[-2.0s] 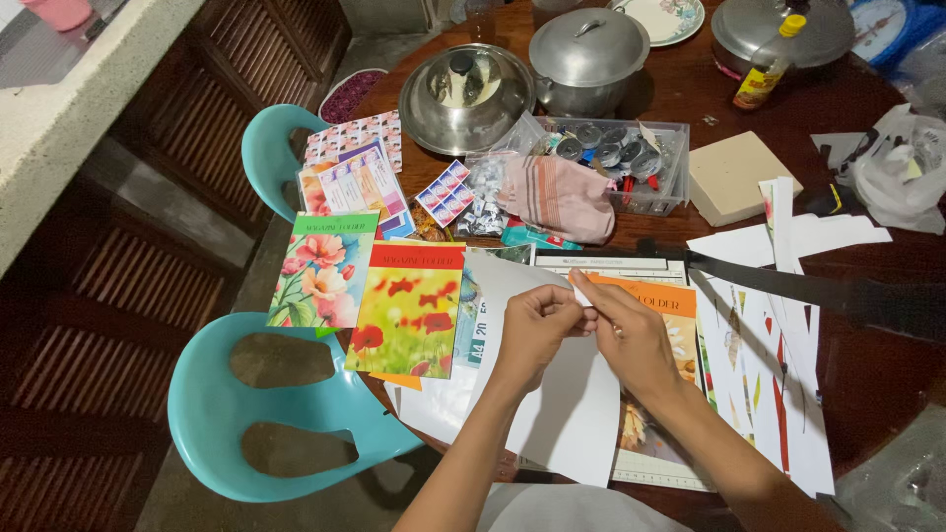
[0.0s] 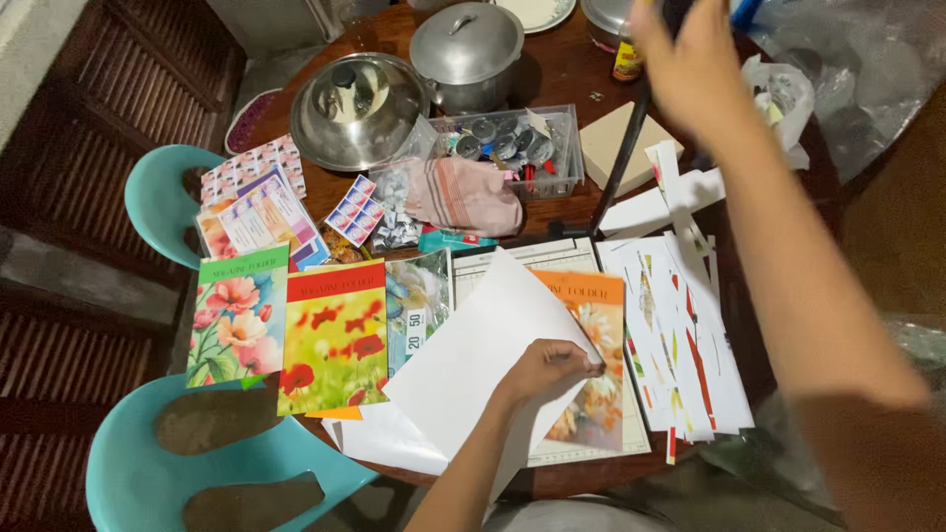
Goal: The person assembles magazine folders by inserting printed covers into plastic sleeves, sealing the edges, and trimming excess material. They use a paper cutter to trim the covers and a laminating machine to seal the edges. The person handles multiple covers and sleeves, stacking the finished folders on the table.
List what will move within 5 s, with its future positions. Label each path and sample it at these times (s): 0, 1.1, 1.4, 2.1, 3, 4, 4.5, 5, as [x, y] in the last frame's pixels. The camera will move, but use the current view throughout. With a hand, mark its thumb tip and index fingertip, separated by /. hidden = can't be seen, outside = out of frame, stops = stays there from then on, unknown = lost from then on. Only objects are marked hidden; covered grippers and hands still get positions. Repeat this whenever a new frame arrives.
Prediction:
white laminating film sheet: [488, 362] [495, 370] [493, 365] [498, 357] [514, 357] [522, 340] [520, 332] [518, 329]
left hand: [591, 363]/[596, 367] [566, 352]/[561, 364] [557, 367]/[556, 358] [530, 326]/[540, 335] [531, 347]/[526, 305] [539, 349]/[534, 308] [532, 354]/[542, 316] [524, 348]/[534, 310]
right hand: outside [581, 363]/[581, 361] [583, 340]/[582, 327] [570, 327]/[564, 321] [543, 292]/[544, 293] [547, 326]/[552, 300] [556, 323]/[551, 297] [552, 324]/[536, 297]

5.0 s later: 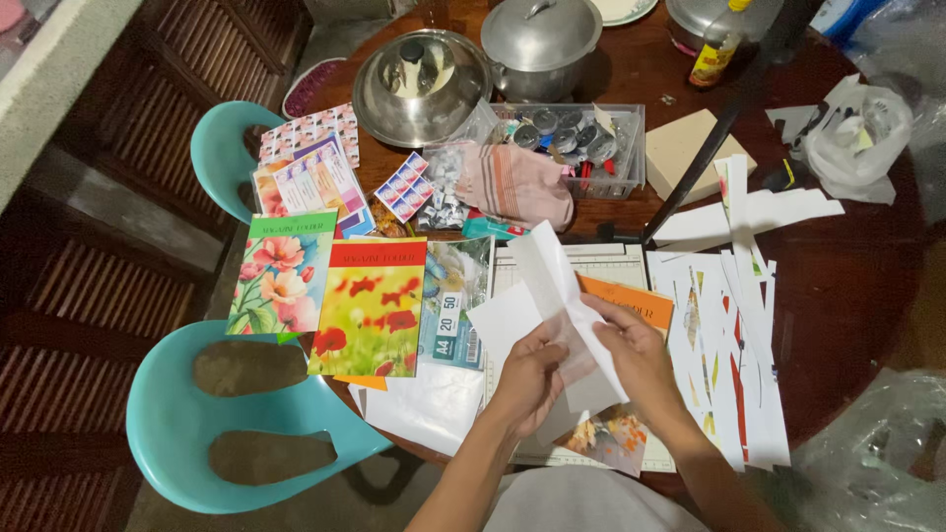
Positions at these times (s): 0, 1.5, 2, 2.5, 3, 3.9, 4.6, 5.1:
white laminating film sheet: [559, 328] [611, 321] [637, 338] [602, 335] [537, 379] [497, 342] [496, 370] [463, 363]
orange floral magazine folder cover: [606, 377] [606, 377] [606, 377] [606, 377] [606, 377] [606, 377] [567, 382] [615, 398]
left hand: [563, 348]/[578, 312] [550, 314]/[560, 291] [555, 308]/[554, 303] [506, 307]/[492, 299] [462, 311]/[456, 198] [450, 283]/[455, 285] [487, 301]/[485, 289] [443, 315]/[454, 304]
right hand: [595, 329]/[582, 299] [678, 370]/[641, 311] [713, 379]/[684, 328] [668, 354]/[686, 236] [603, 339]/[602, 251] [634, 330]/[635, 293] [570, 432]/[584, 397] [600, 420]/[611, 379]

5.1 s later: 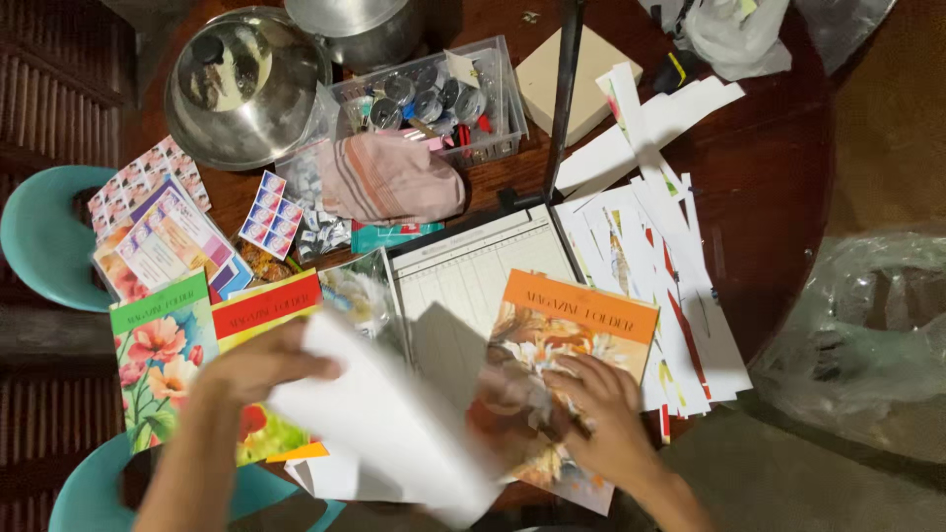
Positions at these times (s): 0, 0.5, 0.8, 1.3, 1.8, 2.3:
white laminating film sheet: [384, 414] [461, 404] [466, 396] [480, 405] stops
orange floral magazine folder cover: [562, 384] [517, 417] [524, 410] [512, 368] stops
left hand: [338, 374]/[356, 347] [439, 316]/[441, 312] [435, 328]/[438, 322] [455, 334]/[455, 335] [461, 326]/[462, 328] [462, 324]/[462, 325]
right hand: [552, 415]/[552, 366] [570, 380]/[561, 359] [593, 363]/[579, 357] [584, 347]/[585, 345] [585, 345]/[601, 341] [584, 342]/[598, 342]

